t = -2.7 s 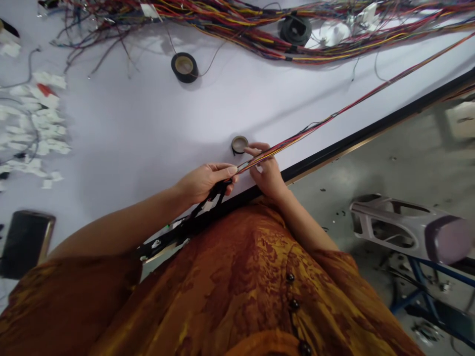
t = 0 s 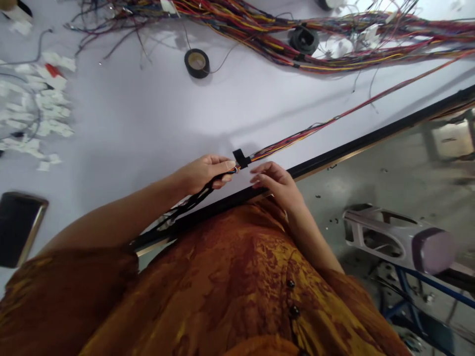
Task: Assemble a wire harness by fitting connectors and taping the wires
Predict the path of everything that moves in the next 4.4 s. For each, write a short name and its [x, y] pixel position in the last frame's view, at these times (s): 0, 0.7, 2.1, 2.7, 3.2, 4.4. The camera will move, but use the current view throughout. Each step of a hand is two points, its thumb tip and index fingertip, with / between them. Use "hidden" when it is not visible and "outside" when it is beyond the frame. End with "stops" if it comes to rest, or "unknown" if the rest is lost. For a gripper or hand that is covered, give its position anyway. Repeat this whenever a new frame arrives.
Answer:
small black tape roll: [240, 158] [246, 186] [232, 160] [229, 155] [231, 173] [236, 181]
taped wire harness with connectors: [249, 160] [249, 164] [243, 161] [243, 162] [244, 163] [239, 164]
left hand: [240, 166]/[236, 175] [236, 172]/[233, 176] [229, 174]/[227, 177] [229, 168]/[228, 182] [226, 175]/[223, 177] [229, 171]/[226, 180]
right hand: [256, 171]/[252, 167] [239, 197]/[245, 177] [232, 173]/[231, 171] [230, 168]/[225, 170] [229, 179]/[229, 187] [240, 190]/[245, 189]

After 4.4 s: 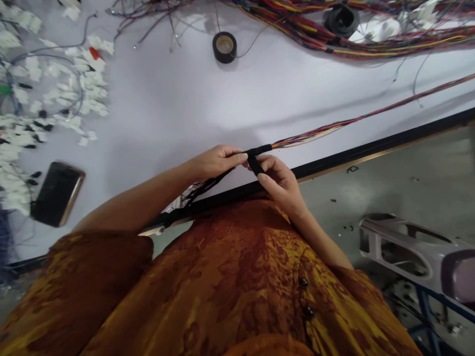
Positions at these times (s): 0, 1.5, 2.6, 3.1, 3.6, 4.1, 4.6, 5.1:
small black tape roll: [256, 167] [257, 177] hidden [259, 159] [263, 176] [255, 192] [242, 151] [249, 167]
taped wire harness with connectors: [260, 150] [261, 160] [265, 158] [268, 157] [270, 162] [265, 157] [265, 161] [265, 157]
left hand: [249, 157]/[245, 167] [241, 174]/[247, 174] [254, 175]/[262, 167] [257, 170]/[255, 170] [257, 168]/[247, 176] [254, 164]/[240, 170] [254, 176]/[250, 178] [255, 154]/[251, 173]
right hand: [260, 176]/[264, 176] [258, 159]/[258, 173] [260, 159]/[261, 176] [245, 183]/[244, 170] [282, 162]/[281, 171] [256, 187]/[257, 180] [242, 174]/[238, 163] [263, 168]/[259, 142]

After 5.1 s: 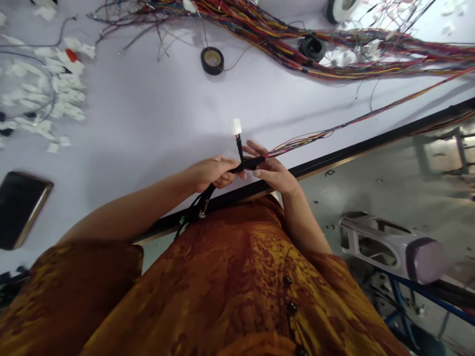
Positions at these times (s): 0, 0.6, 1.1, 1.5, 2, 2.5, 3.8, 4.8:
small black tape roll: [241, 165] [243, 184] [236, 161] [234, 145] hidden hidden [247, 90] [247, 90]
taped wire harness with connectors: [255, 162] [252, 163] [253, 159] [256, 150] [255, 159] [254, 167] [267, 155] [353, 166]
left hand: [245, 160]/[242, 178] [238, 167]/[236, 172] [240, 174]/[235, 173] [236, 158]/[231, 170] [244, 160]/[233, 176] [241, 174]/[244, 176] [250, 162]/[244, 178] [219, 138]/[214, 144]
right hand: [254, 173]/[249, 149] [237, 192]/[239, 178] [236, 176]/[244, 167] [249, 160]/[244, 150] [244, 172]/[235, 153] [242, 179]/[241, 179] [248, 171]/[248, 162] [379, 150]/[371, 148]

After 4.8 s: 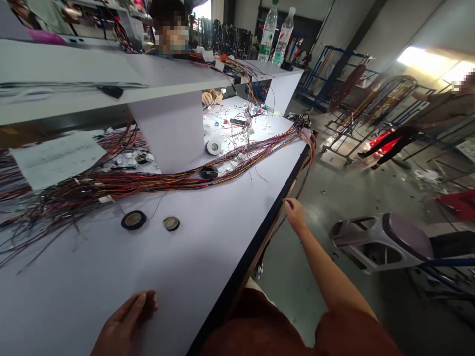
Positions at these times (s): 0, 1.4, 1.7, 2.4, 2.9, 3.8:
untaped multicolored wire bundle: hidden [234, 178] [211, 189] [165, 219] [153, 232] [152, 316]
right hand: [285, 202]/[281, 201] [269, 171]/[268, 169] [247, 192]/[247, 190] [185, 228]/[170, 218] [116, 202]/[118, 206] [138, 176]/[132, 177]

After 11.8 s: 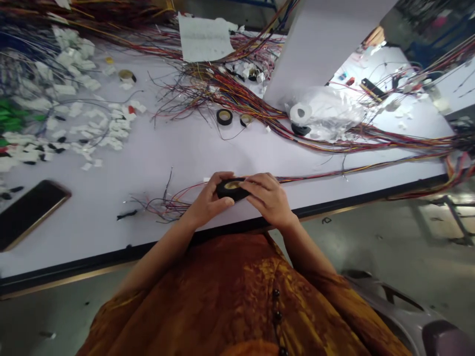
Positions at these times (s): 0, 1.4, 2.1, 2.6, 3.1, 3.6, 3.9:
large black tape roll: [232, 188] [221, 187] [224, 190] [232, 200] [231, 211] [225, 204] [224, 205]
left hand: [234, 199]/[234, 178] [236, 205]/[212, 179] [231, 201]/[221, 179] [245, 215]/[238, 187] [243, 223]/[237, 206] [242, 221]/[234, 197] [235, 208]/[231, 201]
right hand: [245, 194]/[236, 187] [236, 192]/[234, 188] [239, 177]/[232, 173] unknown

